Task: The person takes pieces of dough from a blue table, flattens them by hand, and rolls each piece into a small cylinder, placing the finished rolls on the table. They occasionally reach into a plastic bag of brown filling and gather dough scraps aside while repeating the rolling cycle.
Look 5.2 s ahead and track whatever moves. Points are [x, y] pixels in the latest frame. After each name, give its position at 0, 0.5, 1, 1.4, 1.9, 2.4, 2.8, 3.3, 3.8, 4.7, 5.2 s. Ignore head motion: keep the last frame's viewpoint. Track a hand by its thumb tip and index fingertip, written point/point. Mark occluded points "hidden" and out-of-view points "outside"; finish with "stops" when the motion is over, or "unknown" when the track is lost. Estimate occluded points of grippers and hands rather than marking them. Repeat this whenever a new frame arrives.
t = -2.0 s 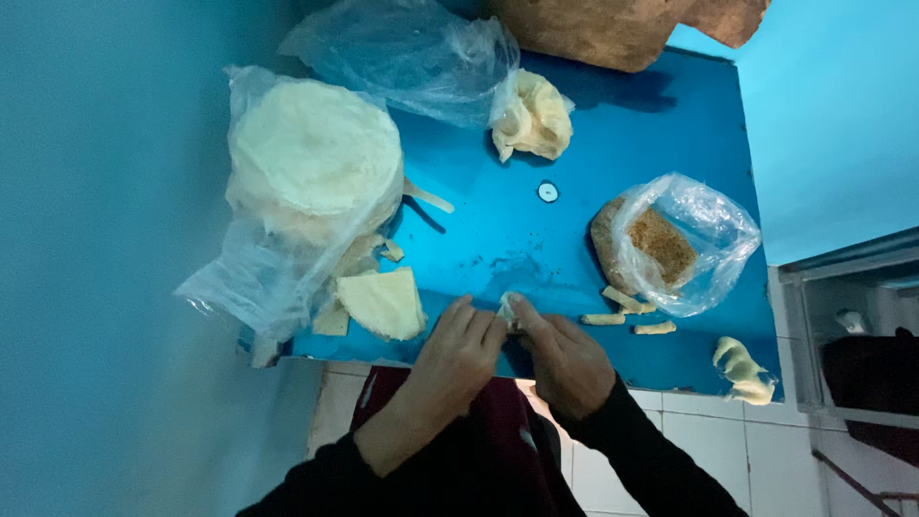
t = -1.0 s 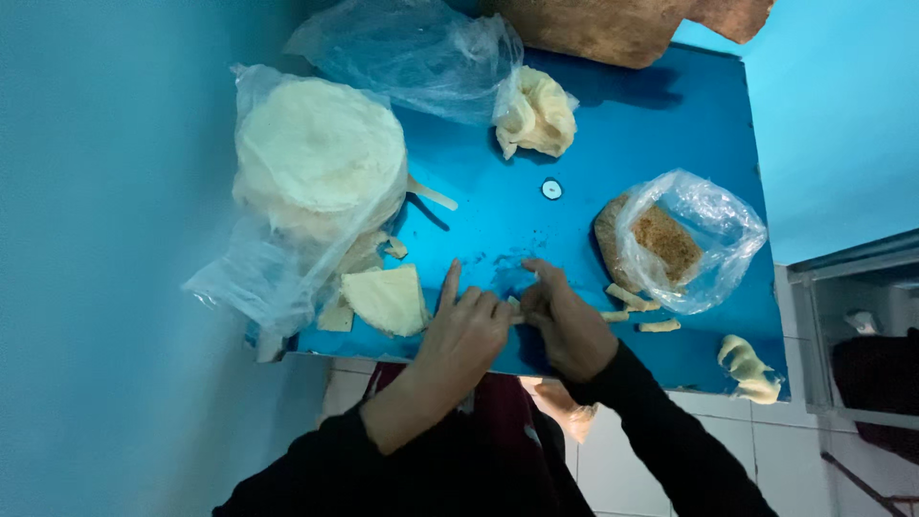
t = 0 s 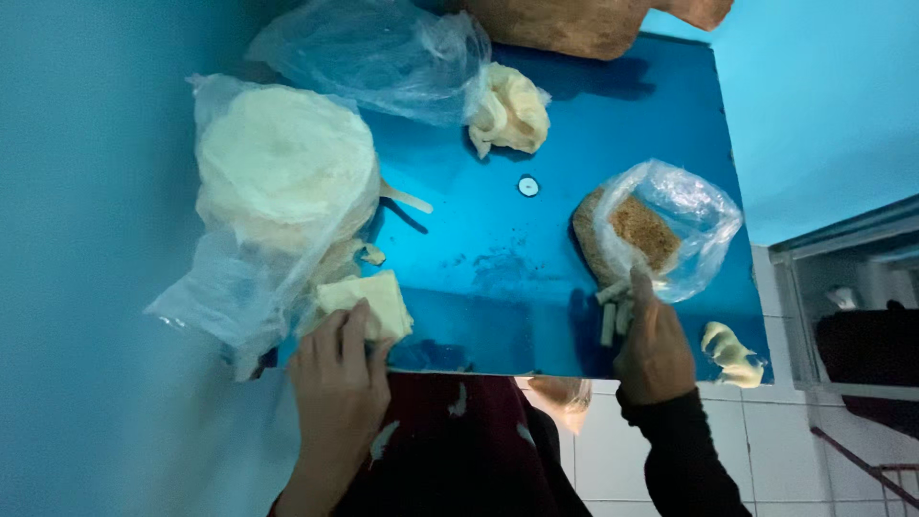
thin dough wrapper piece: hidden hidden [514, 225] [482, 298] [482, 307] [477, 310] [477, 310] [477, 310] [477, 310] [478, 309] [472, 298]
left hand: [388, 340]/[366, 304] [378, 323]/[373, 305] [393, 314]/[386, 291] [465, 346]/[473, 322] [447, 346]/[465, 331] [461, 311]/[448, 305] [465, 318]/[451, 296] [459, 356]/[470, 331] [442, 326]/[425, 317] [456, 329]/[457, 318] [463, 324]/[468, 315]
right hand: [635, 322]/[640, 275] [460, 330]/[460, 293] [532, 263]/[530, 232] [540, 304]/[511, 271] [512, 284]/[468, 258] [515, 290]/[497, 252] [607, 282]/[605, 237] [639, 244]/[665, 169] [611, 245]/[649, 181] [511, 317]/[524, 246] [492, 335]/[487, 262]

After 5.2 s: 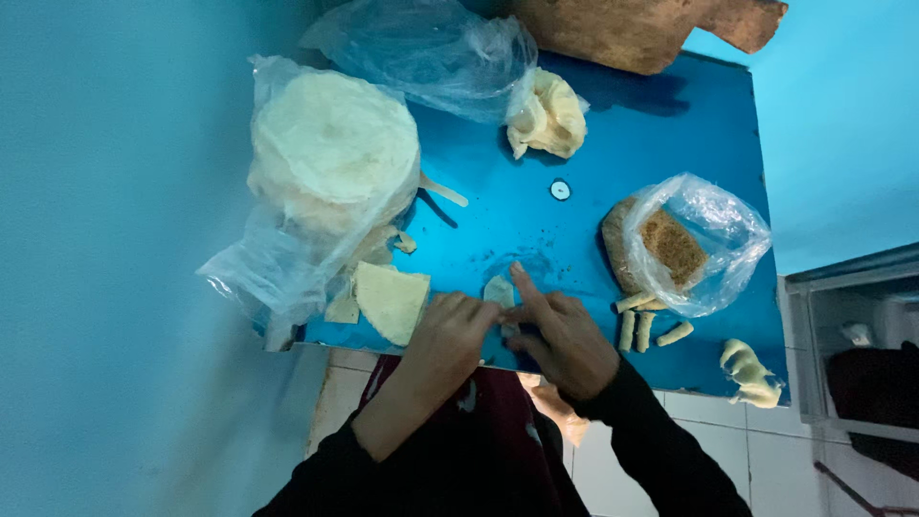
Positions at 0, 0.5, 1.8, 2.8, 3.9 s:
thin dough wrapper piece: [500, 299] [497, 293] [496, 293] hidden [667, 342]
left hand: [486, 324]/[491, 315] [487, 326]/[490, 310] [485, 349]/[482, 309] [391, 327]/[387, 291] [345, 319]/[345, 293]
right hand: [514, 337]/[518, 264] [516, 325]/[510, 275] [518, 324]/[510, 287] [667, 335]/[675, 302] [380, 314]/[386, 281]

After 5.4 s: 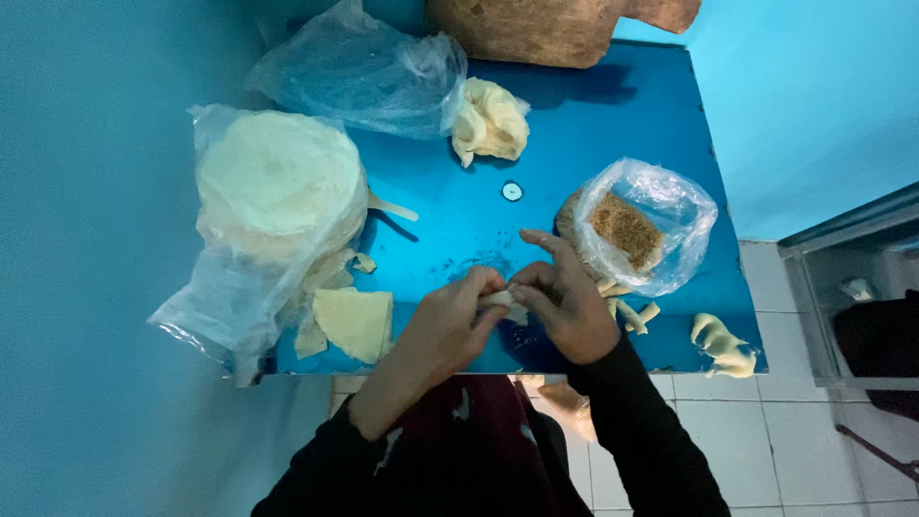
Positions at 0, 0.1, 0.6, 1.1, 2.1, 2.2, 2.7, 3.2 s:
thin dough wrapper piece: [505, 304] [510, 310] [500, 306] [499, 283] [491, 329] stops
left hand: [503, 307]/[495, 285] [496, 298]/[495, 286] [506, 319]/[492, 316] [481, 287]/[480, 282] [470, 377]/[474, 355] stops
right hand: [518, 294]/[527, 237] [521, 292]/[529, 235] [513, 310]/[518, 251] [521, 298]/[526, 237] [742, 424]/[718, 360] [737, 420]/[711, 362] [526, 327]/[494, 296] [625, 260]/[605, 243]

